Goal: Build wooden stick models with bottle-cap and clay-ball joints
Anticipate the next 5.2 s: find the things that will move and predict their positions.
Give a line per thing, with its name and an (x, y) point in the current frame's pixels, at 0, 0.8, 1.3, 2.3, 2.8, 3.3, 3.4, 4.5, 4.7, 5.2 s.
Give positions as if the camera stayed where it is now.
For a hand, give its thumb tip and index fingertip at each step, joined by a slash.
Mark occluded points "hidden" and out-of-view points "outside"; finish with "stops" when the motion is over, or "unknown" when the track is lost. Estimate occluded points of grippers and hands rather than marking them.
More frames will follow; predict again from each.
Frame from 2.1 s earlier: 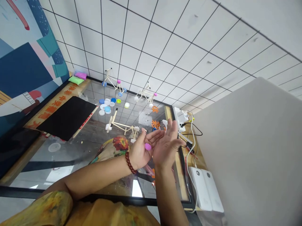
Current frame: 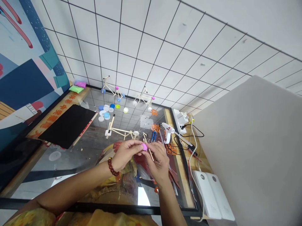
pink clay ball: (144, 147) (161, 142) (163, 145) hidden hidden hidden (155, 175) (152, 164) (151, 164) (149, 167)
left hand: (146, 146)/(146, 145) (161, 141)/(161, 139) (164, 144)/(166, 143) (152, 138)/(167, 139) unknown
right hand: (145, 151)/(145, 144) (161, 148)/(161, 142) (163, 148)/(163, 140) (151, 167)/(158, 135) (142, 176)/(162, 142) (153, 173)/(185, 145) (151, 174)/(180, 144) (155, 153)/(174, 136) (147, 164)/(165, 141) (156, 156)/(180, 143)

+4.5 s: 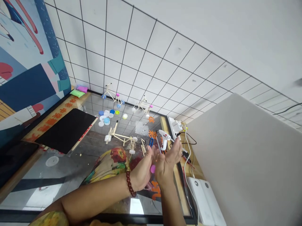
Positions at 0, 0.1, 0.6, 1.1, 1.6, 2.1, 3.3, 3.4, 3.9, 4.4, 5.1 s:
pink clay ball: (153, 169) (152, 170) (150, 172) (151, 171) (152, 169) hidden (158, 157) (160, 154) (160, 152) (162, 156) (160, 153)
left hand: (149, 144)/(160, 143) (147, 143)/(160, 144) (146, 145)/(155, 146) (151, 147)/(163, 151) (149, 144)/(158, 147) (151, 144)/(157, 145) (146, 138)/(159, 143) (153, 144)/(160, 146) (161, 151)/(163, 148) (165, 154)/(164, 152) (163, 154)/(159, 152)
right hand: (156, 158)/(174, 143) (149, 169)/(165, 147) (157, 162)/(179, 149) (152, 166)/(177, 153) (151, 168)/(174, 153) (151, 168)/(176, 154) (161, 161)/(159, 156) (162, 158)/(162, 154) (161, 158)/(162, 154) (159, 160)/(163, 153) (160, 157)/(161, 150)

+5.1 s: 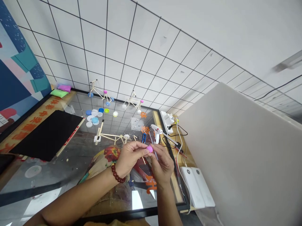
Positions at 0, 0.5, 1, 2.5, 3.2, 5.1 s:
pink clay ball: (150, 149) (147, 148) (144, 147) (145, 149) (148, 152) hidden
left hand: (152, 150)/(148, 148) (150, 148)/(150, 142) (148, 147)/(148, 141) (151, 150)/(149, 155) (150, 147)/(150, 155) unknown
right hand: (150, 153)/(151, 146) (148, 153)/(150, 146) (147, 153)/(147, 144) (146, 153)/(145, 145) (148, 153)/(145, 148) (133, 211)/(156, 162)

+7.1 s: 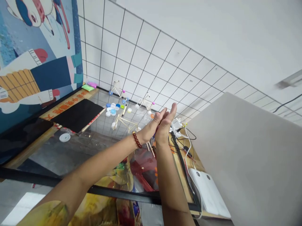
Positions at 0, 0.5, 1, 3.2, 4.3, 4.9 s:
pink clay ball: hidden (163, 127) hidden (157, 126) (156, 129) (154, 128)
right hand: (166, 124)/(175, 107) (167, 119)/(179, 102) (162, 125)/(171, 101) (156, 133)/(163, 103) (165, 123)/(171, 103) (163, 120)/(171, 103)

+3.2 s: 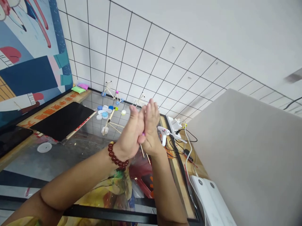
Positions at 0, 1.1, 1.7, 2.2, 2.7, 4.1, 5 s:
pink clay ball: (144, 134) (146, 135) (144, 135) hidden hidden (151, 120) (153, 117)
right hand: (142, 143)/(151, 104) (155, 128)/(163, 104) (152, 125)/(164, 103) (146, 127)/(161, 103) (147, 127)/(162, 103) (151, 122)/(151, 118) (153, 119)/(153, 116)

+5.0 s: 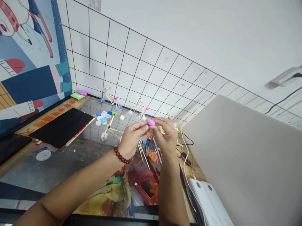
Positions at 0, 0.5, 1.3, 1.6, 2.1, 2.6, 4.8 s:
pink clay ball: (151, 123) (149, 124) (138, 131) hidden hidden hidden (149, 145)
left hand: (151, 126)/(151, 122) (151, 127)/(150, 120) (138, 119)/(146, 117) (149, 127)/(162, 125) (150, 126)/(165, 125) (146, 131)/(157, 125) (149, 128)/(161, 128)
right hand: (152, 125)/(151, 122) (151, 126)/(150, 120) (147, 129)/(145, 120) (155, 125)/(155, 110) (148, 141)/(148, 110) (140, 145)/(147, 110) (154, 134)/(160, 108)

